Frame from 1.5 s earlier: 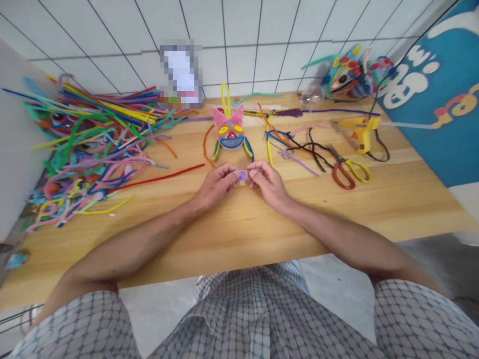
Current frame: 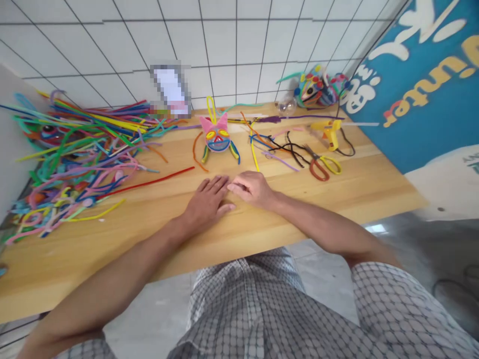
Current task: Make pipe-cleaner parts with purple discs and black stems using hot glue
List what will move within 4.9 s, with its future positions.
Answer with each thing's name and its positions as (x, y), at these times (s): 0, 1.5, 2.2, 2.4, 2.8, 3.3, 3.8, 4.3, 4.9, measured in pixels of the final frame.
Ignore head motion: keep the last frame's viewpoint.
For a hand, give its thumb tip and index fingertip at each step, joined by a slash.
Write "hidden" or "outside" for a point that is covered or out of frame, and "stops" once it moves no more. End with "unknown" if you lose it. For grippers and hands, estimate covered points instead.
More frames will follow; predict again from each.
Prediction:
long black pipe cleaner: (284, 148) (286, 125) (241, 190) (237, 193) (236, 183) (239, 172) (248, 162) (240, 165) (249, 161)
left hand: (233, 205)/(230, 186) (229, 202)/(234, 187) (231, 207)/(233, 188) (227, 200)/(229, 198) (221, 195)/(228, 190) (215, 187)/(221, 187) (210, 185)/(215, 181) (211, 186)/(209, 190) (235, 198)/(230, 204)
right hand: (227, 187)/(236, 193) (281, 128)/(286, 133) (236, 191)/(235, 197) (235, 192)/(231, 198) (240, 181)/(236, 183) (254, 166)/(250, 169) (254, 163)/(252, 167) (252, 161)/(250, 162) (262, 145)/(258, 148)

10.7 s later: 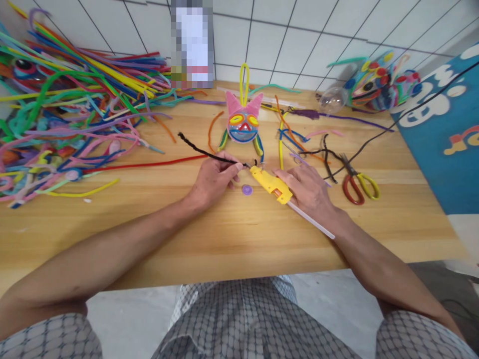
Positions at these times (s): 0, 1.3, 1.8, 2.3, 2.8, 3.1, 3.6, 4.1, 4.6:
yellow hot glue gun: (273, 185) (273, 186) (274, 185) (275, 185) (284, 174) (285, 172) (271, 183) (267, 188) (267, 188)
right hand: (274, 189)/(271, 172) (275, 187)/(272, 173) (277, 186)/(272, 172) (277, 186)/(273, 171) (284, 180)/(279, 165) (286, 176)/(285, 159) (288, 182)/(271, 166) (287, 181)/(266, 172) (286, 182)/(265, 171)

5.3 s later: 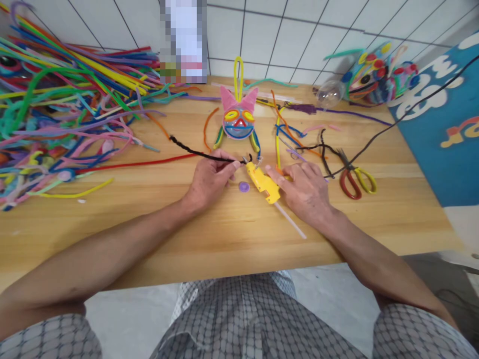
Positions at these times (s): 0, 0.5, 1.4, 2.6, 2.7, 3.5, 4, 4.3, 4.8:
long black pipe cleaner: (212, 158) (214, 159) (215, 160) (216, 162) (217, 161) (217, 162) (218, 162) (220, 165) (222, 166)

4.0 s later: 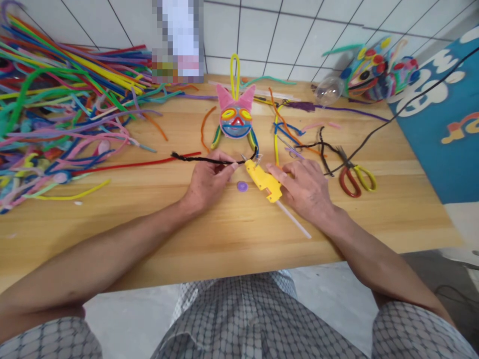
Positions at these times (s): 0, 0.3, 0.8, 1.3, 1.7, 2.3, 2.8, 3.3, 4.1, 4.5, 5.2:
yellow hot glue gun: (265, 182) (267, 179) (267, 180) (269, 179) (265, 181) (262, 181) (268, 177) (268, 177) (273, 175) stops
right hand: (284, 178)/(265, 166) (286, 177)/(268, 164) (285, 177)/(267, 163) (286, 175)/(269, 162) (282, 178)/(263, 165) (279, 178)/(263, 163) (279, 177)/(268, 161) (272, 182)/(266, 162) stops

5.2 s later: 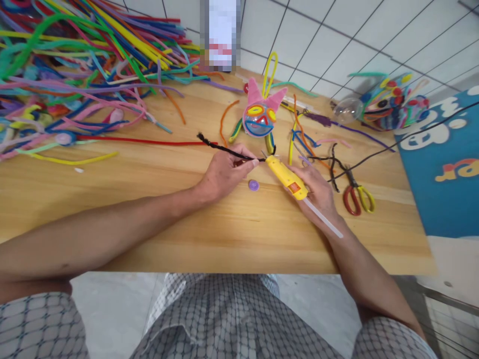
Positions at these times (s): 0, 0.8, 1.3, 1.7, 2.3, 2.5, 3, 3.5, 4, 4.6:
long black pipe cleaner: (238, 155) (236, 155) (238, 153) (272, 130) (302, 137) (300, 137) (304, 134) (305, 133) (304, 133) (301, 132)
yellow hot glue gun: (288, 179) (285, 180) (327, 160) (365, 146) (374, 151) (369, 151) (360, 151) (362, 153) stops
left hand: (261, 162)/(255, 163) (260, 161)/(257, 164) (261, 158)/(255, 162) (300, 134)/(290, 137) (336, 139)/(327, 140) (329, 136)/(329, 138) (333, 134)/(332, 135) (344, 136)/(333, 137) (344, 134)/(328, 136) (339, 134)/(325, 136)
right hand: (285, 186)/(282, 168) (284, 186)/(279, 171) (312, 173)/(304, 165) (360, 158)/(335, 158) (372, 163)/(346, 167) (366, 164)/(342, 169) (353, 165)/(333, 168) (358, 164)/(334, 168) (359, 163)/(338, 167) (361, 162)/(340, 168)

